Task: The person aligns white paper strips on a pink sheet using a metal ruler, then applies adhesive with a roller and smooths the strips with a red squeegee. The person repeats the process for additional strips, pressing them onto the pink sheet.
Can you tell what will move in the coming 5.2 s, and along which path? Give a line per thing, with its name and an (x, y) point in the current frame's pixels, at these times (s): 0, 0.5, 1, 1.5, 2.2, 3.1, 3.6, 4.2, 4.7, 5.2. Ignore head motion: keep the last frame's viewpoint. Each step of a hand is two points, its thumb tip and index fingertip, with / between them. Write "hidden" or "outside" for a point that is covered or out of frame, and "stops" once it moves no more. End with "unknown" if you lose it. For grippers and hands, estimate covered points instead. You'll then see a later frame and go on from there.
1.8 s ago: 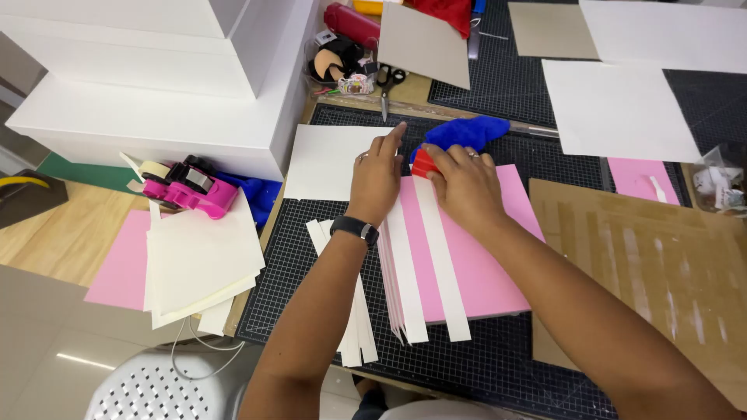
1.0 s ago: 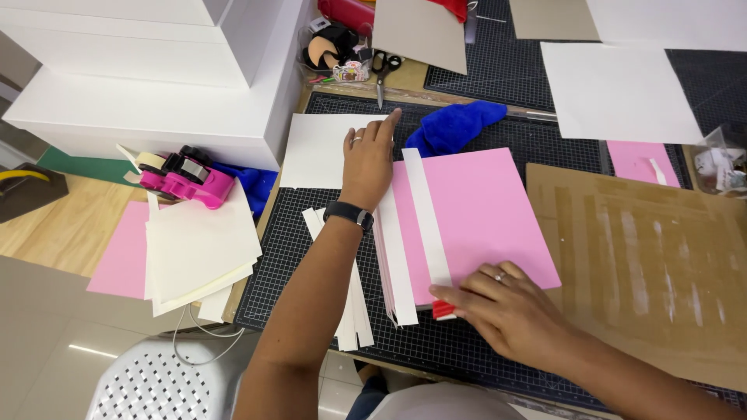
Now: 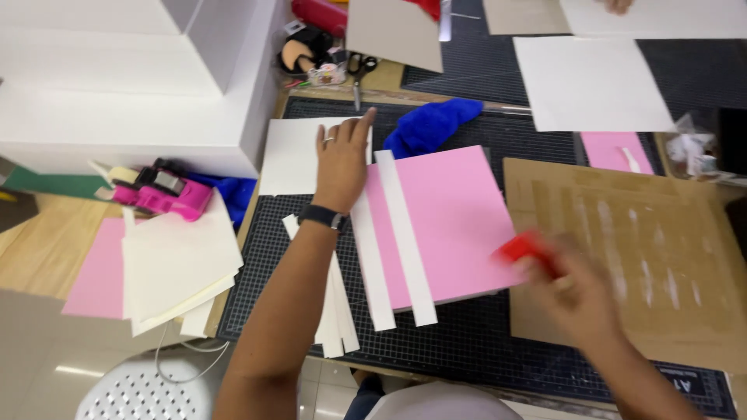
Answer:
red squeegee: (525, 253) (539, 296) (551, 314) stops
metal ruler: hidden (492, 167) (492, 167) (473, 197) (448, 238) (433, 244) stops
left hand: (361, 142)/(372, 110) (367, 216)/(372, 198) (309, 267)/(308, 261) (325, 228)/(329, 212) (402, 135)/(401, 121) stops
right hand: (525, 263)/(513, 250) (531, 286)/(540, 272) (503, 260)/(502, 253) (523, 268)/(519, 257) (468, 312)/(463, 311) (452, 319)/(447, 307) stops

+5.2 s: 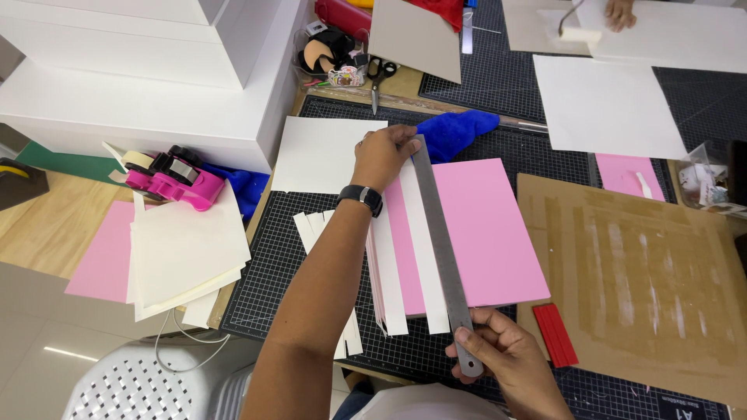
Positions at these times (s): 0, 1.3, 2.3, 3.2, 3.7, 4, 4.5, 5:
white paper strip: hidden hidden (347, 281) (537, 291) (737, 302) (653, 291) (578, 268) (573, 271)
left hand: (417, 142)/(416, 130) (327, 175)/(324, 164) (332, 241)/(330, 210) (283, 381)/(283, 370) outside (696, 218)/(687, 217) (565, 290)/(573, 279) (572, 305)/(575, 292)
right hand: (459, 332)/(455, 321) (549, 335)/(517, 331) (543, 336)/(520, 332) outside/(741, 401) (736, 376)/(704, 361) (659, 359)/(650, 369) (579, 318)/(569, 324) (572, 322)/(563, 327)

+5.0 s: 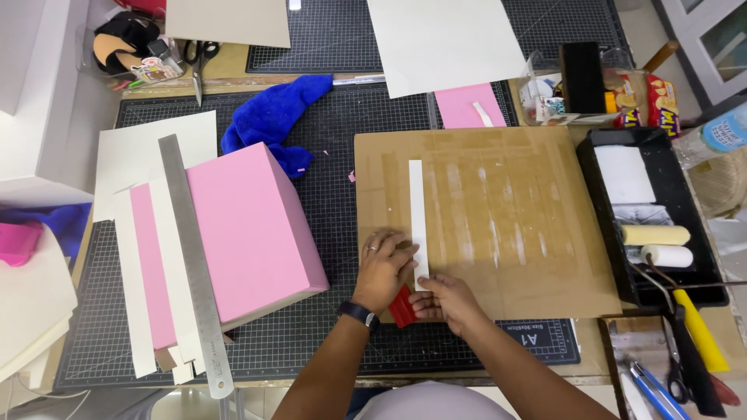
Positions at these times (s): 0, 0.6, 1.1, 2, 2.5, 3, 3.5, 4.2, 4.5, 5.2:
small white roller with yellow handle: (680, 296) (680, 296) (680, 296) (680, 296) (680, 296) (680, 296) (678, 291) (687, 236) (663, 211) (685, 223)
left hand: (415, 263)/(417, 248) (420, 267)/(420, 249) (423, 269)/(420, 250) (423, 270)/(421, 253) (425, 272)/(423, 259) (427, 274)/(426, 262) (426, 279)/(425, 261) stops
right hand: (417, 280)/(416, 286) (422, 282)/(422, 290) (428, 285)/(429, 293) (427, 278)/(426, 286) (427, 277)/(426, 285) (447, 292)/(448, 297) (673, 310)/(692, 303) (700, 249)/(696, 238) (666, 220)/(668, 211) (692, 231)/(695, 221)

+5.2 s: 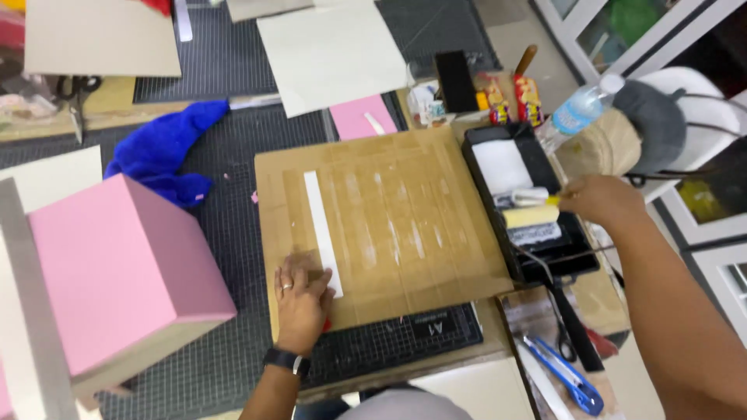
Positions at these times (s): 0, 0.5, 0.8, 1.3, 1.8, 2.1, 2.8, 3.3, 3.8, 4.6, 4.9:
small white roller with yellow handle: (553, 201) (426, 231) (337, 295) (311, 284) (310, 283) (310, 265) (300, 199) (305, 199) (311, 201) (338, 303) (346, 299)
left hand: (330, 290)/(330, 272) (329, 293)/(331, 277) (332, 318)/(333, 300) (328, 318)/(328, 300) (326, 319)/(325, 300) (326, 315)/(326, 300) (315, 311)/(318, 304) (291, 172)/(299, 163) (303, 165)/(304, 165) (307, 167)/(306, 175) (308, 167)/(306, 174)
right hand: (559, 207)/(563, 198) (449, 257)/(445, 226) (355, 316)/(353, 297) (322, 303)/(329, 288) (323, 300)/(329, 284) (321, 281)/(328, 270) (309, 214)/(313, 203) (312, 218)/(317, 203) (321, 221)/(322, 206) (350, 332)/(349, 305) (361, 325)/(364, 308)

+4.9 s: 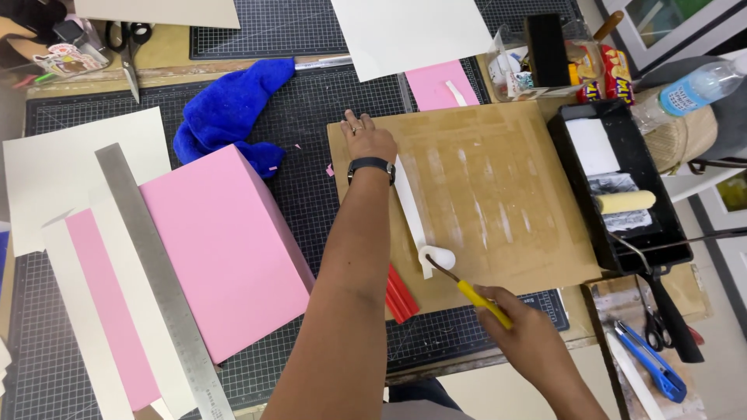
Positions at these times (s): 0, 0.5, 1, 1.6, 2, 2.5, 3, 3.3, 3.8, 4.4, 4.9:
small white roller with yellow handle: (463, 286) (478, 284) (408, 207) (407, 197) (430, 275) (450, 297) (579, 300) (716, 272) (702, 279) stops
left hand: (385, 141)/(378, 148) (384, 139)/(377, 142) (379, 135)/(377, 135) (380, 133)/(378, 133) (384, 136)/(376, 144) (382, 139)/(376, 146) (374, 139)/(372, 140) (379, 141)/(381, 143) (433, 296)/(428, 246) (441, 283)/(443, 259) (436, 283)/(429, 252)
right hand: (483, 314)/(477, 295) (491, 322)/(494, 288) (415, 234)/(414, 214) (414, 221)/(412, 206) (437, 303)/(436, 278) (458, 322)/(453, 293) (558, 329)/(561, 307) (689, 290)/(696, 276) (700, 257)/(715, 240) (631, 245)/(641, 230) (461, 305)/(451, 286)

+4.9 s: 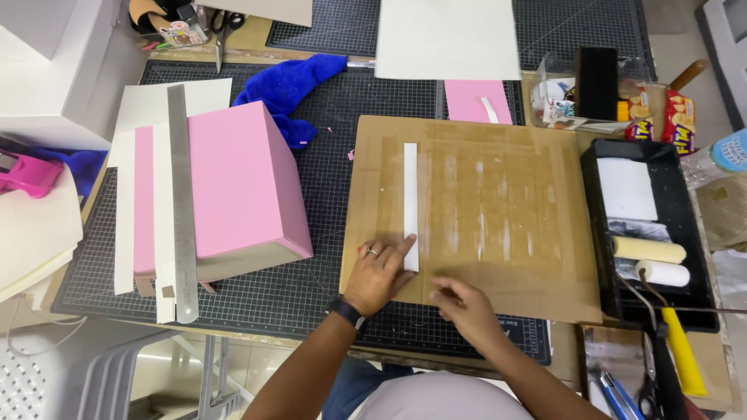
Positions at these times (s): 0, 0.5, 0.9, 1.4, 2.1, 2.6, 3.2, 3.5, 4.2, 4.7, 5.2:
white paper strip: (411, 207) (411, 207) (411, 193) (466, 148) (381, 93) (225, 109) (220, 162) (221, 178) (231, 186) stops
left hand: (414, 270)/(411, 236) (411, 271)/(407, 232) (403, 254)/(399, 228) (391, 106)/(378, 27) outside outside (118, 34)/outside (136, 63)/(130, 4) (165, 81)/(175, 41) stops
right hand: (432, 295)/(430, 279) (411, 268)/(415, 269) (411, 251)/(411, 251) (472, 216)/(491, 177) (429, 187)/(425, 192) (267, 245)/(263, 255) (209, 266)/(208, 274) (204, 272)/(202, 284) (204, 265)/(206, 283) (201, 268)/(204, 283) (196, 267)/(196, 284)

